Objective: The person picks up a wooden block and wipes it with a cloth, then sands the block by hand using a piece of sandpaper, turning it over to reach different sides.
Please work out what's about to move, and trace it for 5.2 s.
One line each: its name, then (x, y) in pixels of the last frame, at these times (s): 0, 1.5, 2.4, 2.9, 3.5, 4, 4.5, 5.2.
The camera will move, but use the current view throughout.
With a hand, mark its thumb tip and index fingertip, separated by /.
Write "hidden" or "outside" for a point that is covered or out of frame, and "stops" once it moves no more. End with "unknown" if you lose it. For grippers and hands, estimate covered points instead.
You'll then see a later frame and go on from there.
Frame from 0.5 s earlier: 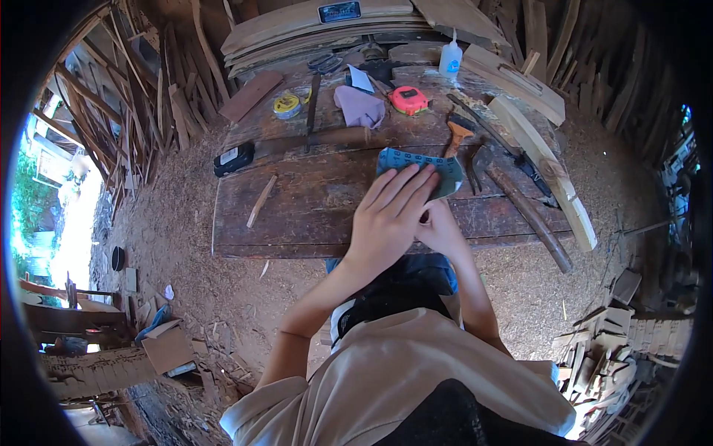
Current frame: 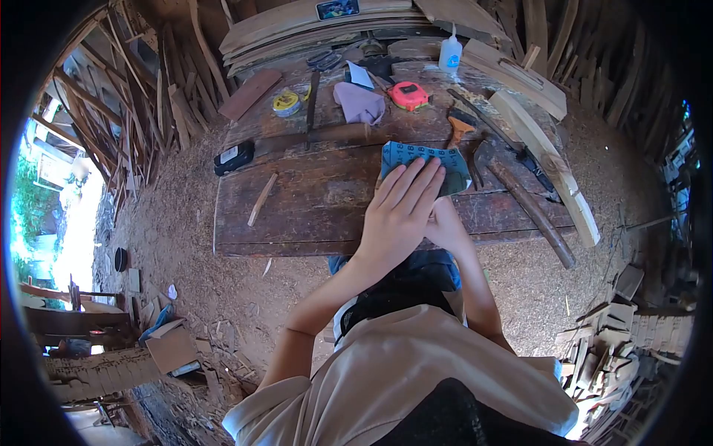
blue-green sandpaper sheet: (427, 166) (385, 187) (373, 193) (383, 194) (370, 168) (365, 160) (366, 161) (367, 172)
small wooden block: hidden (407, 213) (397, 216) (398, 206) (399, 196) stops
left hand: (428, 203)/(439, 172) (385, 218)/(390, 192) (370, 222)/(376, 196) (386, 225)/(389, 197) (380, 195)/(379, 170) (372, 184)/(372, 162) (376, 187)/(374, 164) (380, 203)/(375, 175)
right hand: (405, 215)/(405, 190) (397, 216)/(398, 183) (396, 234)/(392, 185) (393, 220)/(407, 175) (395, 217)/(405, 172) (391, 218)/(406, 163) (390, 219)/(409, 156) (392, 219)/(412, 155)

